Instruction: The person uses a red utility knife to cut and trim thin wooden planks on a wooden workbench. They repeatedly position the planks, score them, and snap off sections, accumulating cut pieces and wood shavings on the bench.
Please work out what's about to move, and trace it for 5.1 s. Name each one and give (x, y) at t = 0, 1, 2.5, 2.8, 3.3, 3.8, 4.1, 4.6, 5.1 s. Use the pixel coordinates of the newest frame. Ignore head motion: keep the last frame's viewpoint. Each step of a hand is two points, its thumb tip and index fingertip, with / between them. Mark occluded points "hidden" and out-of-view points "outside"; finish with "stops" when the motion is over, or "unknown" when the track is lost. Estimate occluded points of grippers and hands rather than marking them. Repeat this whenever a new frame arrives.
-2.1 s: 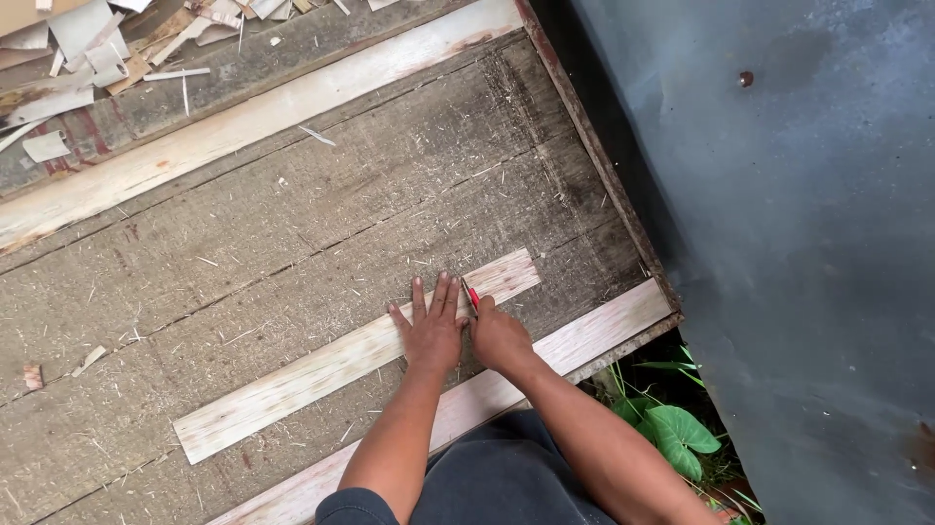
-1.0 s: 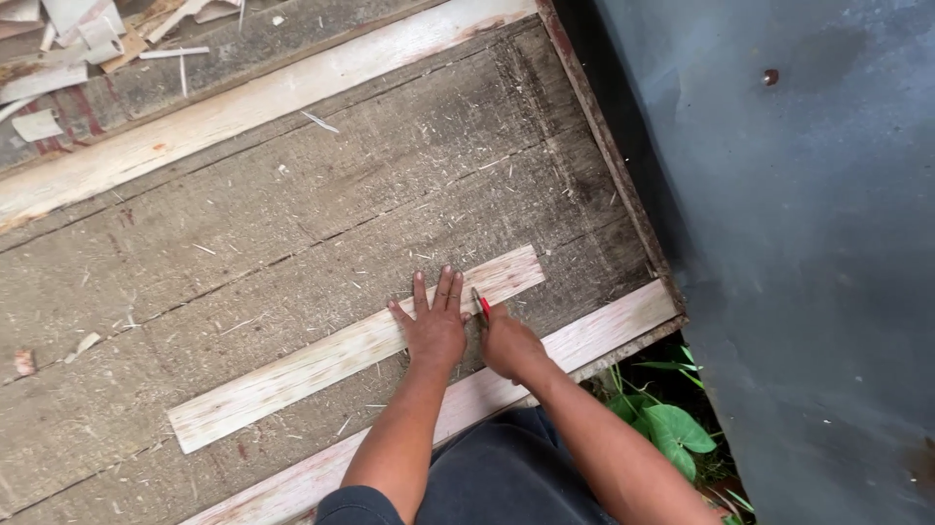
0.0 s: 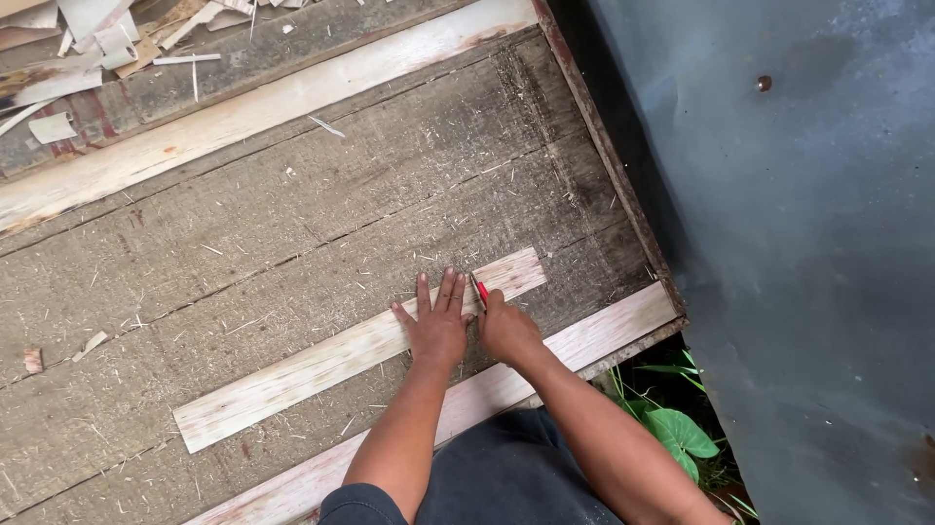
red utility knife: (481, 290) (485, 304) (479, 289) (479, 289) (479, 289) (485, 303) (493, 319) (501, 331) (480, 289)
right hand: (481, 313)/(493, 313) (486, 329)/(497, 328) (480, 312)/(493, 311) (480, 311)/(493, 310) (486, 311)/(494, 309) (485, 327)/(496, 328) (491, 346)/(506, 343) (504, 354)/(516, 349) (484, 313)/(496, 310)

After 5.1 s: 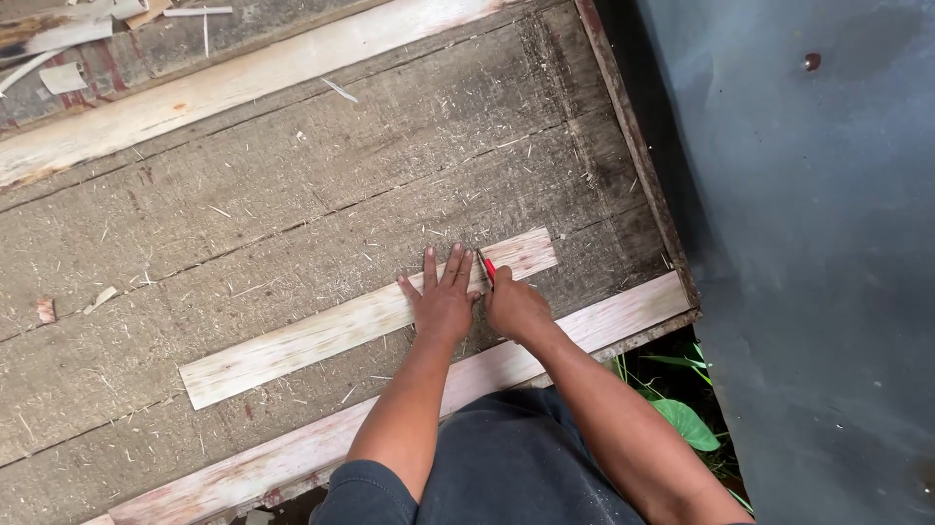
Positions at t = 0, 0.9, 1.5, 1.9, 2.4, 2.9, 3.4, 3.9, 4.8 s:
red utility knife: (488, 267) (493, 286) (503, 318) (510, 324) (502, 289) (480, 244) (481, 244) (472, 238) (471, 241)
long thin pale wooden plank: (346, 327) (344, 327) (345, 332) (341, 327) (321, 309) (325, 300) stops
left hand: (477, 293)/(467, 255) (477, 292)/(467, 253) (477, 296)/(469, 258) (473, 293)/(459, 261) (454, 261)/(447, 236) (460, 266)/(450, 226) stops
right hand: (490, 292)/(503, 289) (492, 311)/(505, 310) (506, 342)/(516, 342) (509, 348)/(519, 346) (498, 316)/(511, 312) (478, 268)/(494, 269) (478, 271)/(495, 267) (471, 264)/(489, 260) (476, 272)/(488, 265)

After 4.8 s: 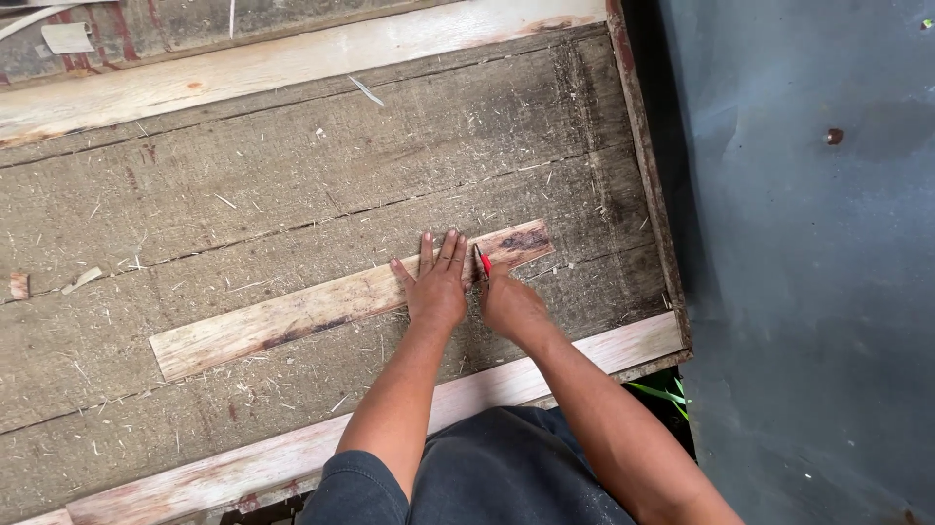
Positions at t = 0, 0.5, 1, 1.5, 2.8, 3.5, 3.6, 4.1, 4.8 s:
red utility knife: (484, 262) (491, 293) (543, 330) (572, 309) (532, 317) (563, 324) (574, 328) (601, 346) (624, 345)
long thin pale wooden plank: (324, 305) (322, 305) (318, 319) (315, 334) (289, 357) (404, 224) (440, 211) (494, 203) (544, 195)
left hand: (466, 285)/(462, 240) (465, 285)/(460, 240) (463, 298)/(464, 261) (460, 341)/(470, 301) (471, 326)/(471, 319) (490, 340)/(506, 317) (492, 330)/(482, 293) (524, 301)/(496, 279) (553, 302)/(546, 289)
right hand: (486, 294)/(497, 288) (492, 321)/(505, 317) (517, 335)/(527, 332) (548, 300)/(562, 303) (507, 318)/(520, 315) (529, 321)/(549, 324) (541, 322)/(559, 326) (574, 338)/(588, 339) (599, 341)/(613, 341)

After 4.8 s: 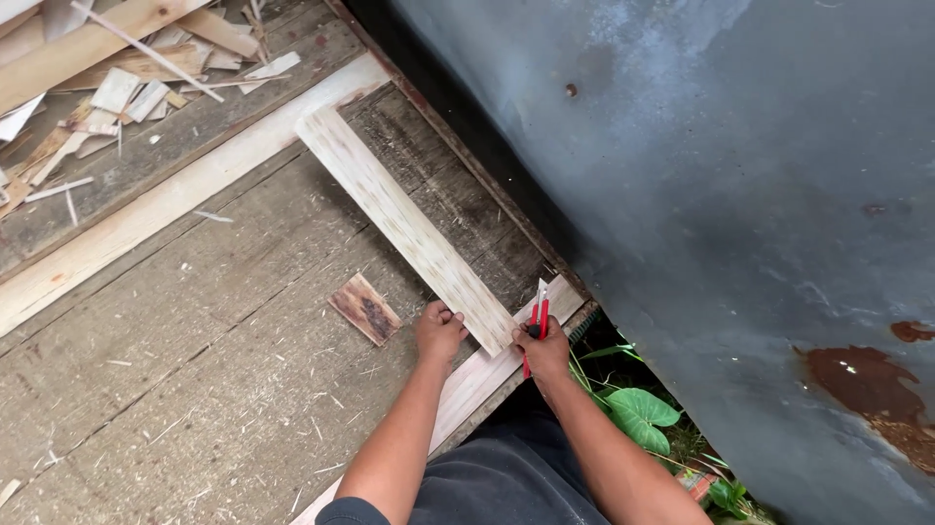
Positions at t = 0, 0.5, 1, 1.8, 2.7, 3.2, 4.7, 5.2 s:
red utility knife: (536, 322) (576, 284) (576, 265) (577, 260) (575, 253) (579, 251) (394, 338) (403, 390)
long thin pale wooden plank: (408, 230) (461, 208) (463, 185) (463, 183) (465, 182) (464, 182) (470, 195) (470, 195)
small wood piece with dark stain: (365, 309) (365, 309) (365, 309) (365, 309) (365, 309) (365, 309) (358, 347) (353, 423)
left hand: (460, 314)/(452, 307) (497, 278)/(490, 274) (500, 247)/(495, 249) (506, 245)/(500, 254) (509, 243)/(504, 254) (503, 247)/(501, 256) (393, 356)/(384, 362) (358, 431)/(354, 428)
right hand: (513, 329)/(526, 323) (553, 294)/(566, 290) (554, 272)/(565, 269) (560, 275)/(571, 272) (554, 267)/(572, 268) (560, 260)/(574, 266) (392, 364)/(386, 347) (388, 410)/(390, 396)

